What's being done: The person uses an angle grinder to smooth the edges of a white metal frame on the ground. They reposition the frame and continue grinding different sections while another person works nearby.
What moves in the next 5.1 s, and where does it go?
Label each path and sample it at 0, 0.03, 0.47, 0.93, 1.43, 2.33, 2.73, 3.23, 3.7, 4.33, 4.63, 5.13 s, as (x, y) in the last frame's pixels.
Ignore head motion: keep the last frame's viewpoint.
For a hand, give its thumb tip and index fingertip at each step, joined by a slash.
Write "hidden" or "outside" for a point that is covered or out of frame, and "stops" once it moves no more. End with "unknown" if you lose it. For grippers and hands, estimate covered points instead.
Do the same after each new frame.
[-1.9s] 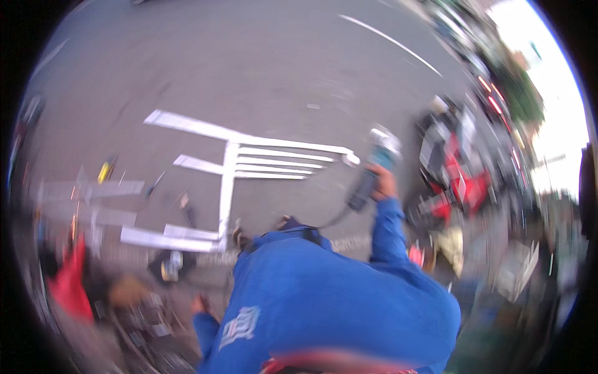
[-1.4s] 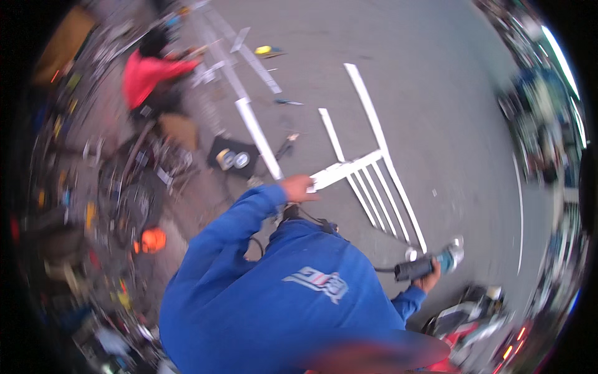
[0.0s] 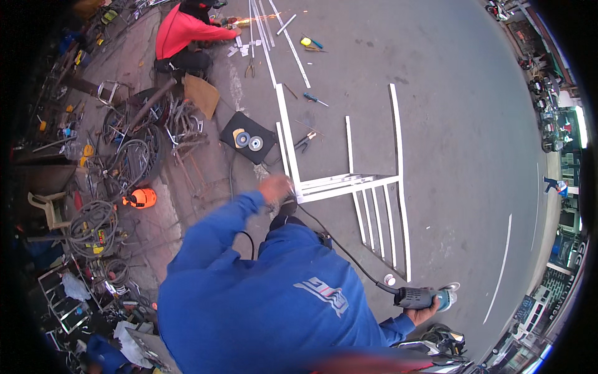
teal and black corded angle grinder: (427, 298) (428, 301) (423, 311) (402, 333) (409, 345) (411, 328) (402, 324) (396, 324) (389, 325) stops
left hand: (294, 189)/(292, 185) (277, 175)/(274, 170) (189, 107)/(183, 102) (267, 196)/(264, 194) (317, 248)/(317, 239) (315, 241)/(305, 233) (317, 232)/(307, 226) (320, 231)/(307, 228) (306, 228)/(297, 225) (302, 229)/(294, 228) (302, 230)/(294, 229) (297, 230)/(288, 228)
right hand: (437, 298)/(432, 289) (437, 300)/(433, 291) (431, 309)/(429, 302) (406, 331)/(405, 329) (417, 345)/(416, 339) (417, 326)/(416, 320) (409, 322)/(407, 317) (403, 322)/(401, 318) (395, 324)/(394, 319) stops

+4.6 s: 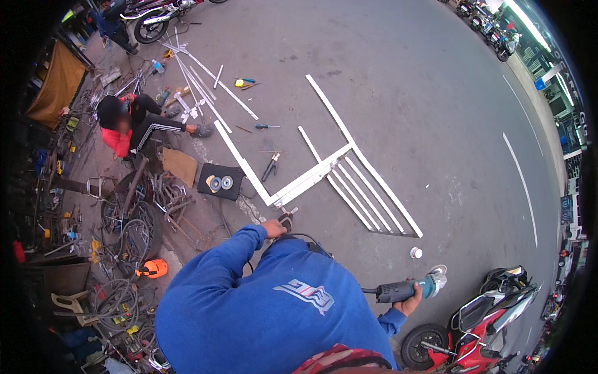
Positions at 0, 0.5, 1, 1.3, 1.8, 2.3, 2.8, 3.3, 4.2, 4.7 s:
teal and black corded angle grinder: (412, 290) (413, 286) (412, 283) (414, 283) (416, 283) (416, 281) (416, 281) (416, 281) (417, 276) hidden
left hand: (287, 231)/(281, 235) (283, 234)/(276, 237) (283, 234)/(276, 236) (291, 227)/(284, 231) (293, 226)/(286, 229) (298, 225)/(291, 226) (295, 227)/(287, 230) (294, 224)/(286, 228) (293, 227)/(287, 231) (295, 229)/(288, 233)
right hand: (417, 284)/(415, 280) (417, 281)/(415, 276) (417, 278)/(414, 273) (420, 276)/(417, 272) (421, 276)/(418, 272) (421, 275)/(418, 271) (421, 275)/(418, 271) (421, 275)/(417, 272) (423, 271)/(419, 267) unknown

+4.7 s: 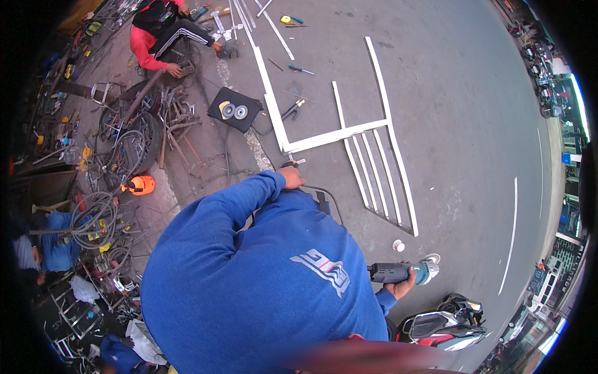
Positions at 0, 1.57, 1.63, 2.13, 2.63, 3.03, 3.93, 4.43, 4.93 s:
teal and black corded angle grinder: hidden (403, 275) (402, 275) (402, 275) (404, 273) (414, 265) (406, 253) (406, 252) (407, 240)
left hand: (305, 182)/(295, 183) (306, 185)/(298, 186) (305, 185)/(297, 185) (290, 185)/(285, 182) (290, 182)/(285, 179) (361, 247)/(386, 230) (368, 260)/(388, 255) (363, 263)/(386, 259) (308, 191)/(311, 177)

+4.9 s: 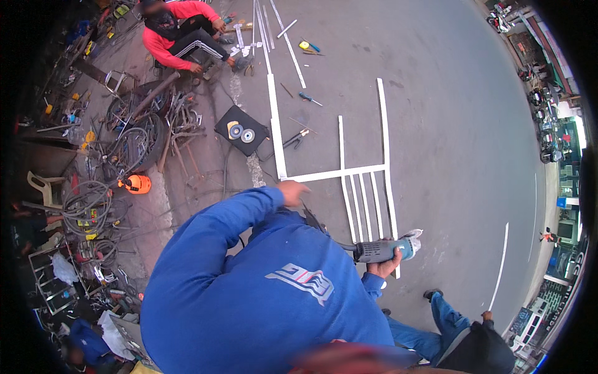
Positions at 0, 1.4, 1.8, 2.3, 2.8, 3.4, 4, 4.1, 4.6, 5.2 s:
teal and black corded angle grinder: (387, 250) (389, 250) (387, 246) (392, 242) (401, 237) (400, 227) (403, 220) (403, 220) (402, 226) (393, 231)
white metal chair frame: (339, 173) (339, 173) (343, 158) (344, 166) (352, 170) (357, 161) (362, 127) (364, 120) (357, 114) (353, 117)
left hand: (303, 204)/(307, 193) (284, 203)/(278, 207) (301, 181)/(296, 180) (288, 184)/(286, 179) (297, 169)/(288, 161) (343, 184)/(336, 176) (340, 139)/(330, 133) (342, 130)/(334, 125) (335, 116)/(330, 110) (311, 110)/(308, 99)
right hand: (397, 250)/(391, 241) (398, 251)/(392, 240) (397, 248)/(393, 238) (400, 243)/(395, 234) (410, 238)/(403, 229) (409, 224)/(400, 221) (409, 218)/(402, 217) (412, 218)/(404, 216) (409, 225)/(402, 223) (401, 231)/(395, 227)

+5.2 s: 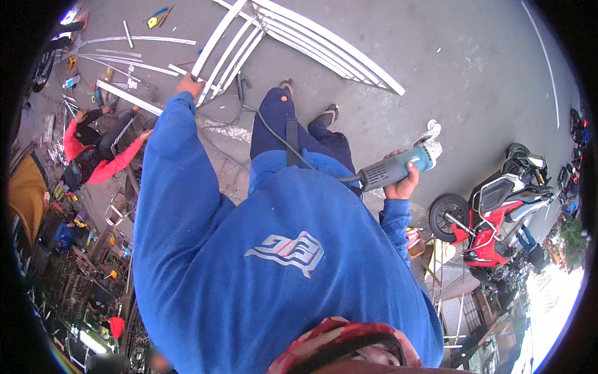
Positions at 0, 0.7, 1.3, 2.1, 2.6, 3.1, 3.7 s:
teal and black corded angle grinder: (400, 165) (390, 161) (387, 159) (391, 163) (375, 157) (353, 139) (343, 145)
white metal chair frame: (243, 37) (234, 3) (215, 19) (214, 35) (253, 43) (255, 47) (265, 36)
left hand: (204, 82)/(191, 75) (192, 46)/(190, 45) (174, 83)/(171, 75) (262, 62)/(261, 64) (292, 56)/(286, 59) (276, 49)/(264, 56) (298, 46)/(297, 57)
right hand: (409, 164)/(402, 151) (395, 161)/(401, 141) (397, 160)/(398, 140) (403, 160)/(394, 146) (378, 159)/(367, 152) (357, 141)/(345, 133) (342, 141)/(337, 135)

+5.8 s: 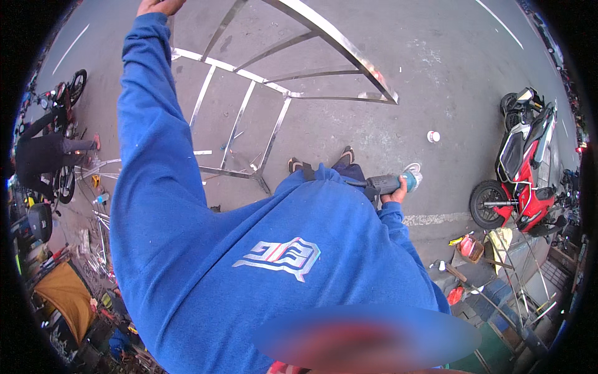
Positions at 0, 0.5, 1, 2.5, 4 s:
teal and black corded angle grinder: (392, 183) (391, 186) (383, 211) (374, 118) (299, 143)
white metal chair frame: (252, 79) (252, 79) (254, 74) (226, 110) (226, 110)
left hand: outside outside outside (255, 163)/(251, 156) (341, 201)/(343, 174)
right hand: (400, 176)/(394, 174) (395, 180)/(391, 177) (386, 206)/(383, 203) (371, 118)/(364, 105) (289, 182)/(281, 152)

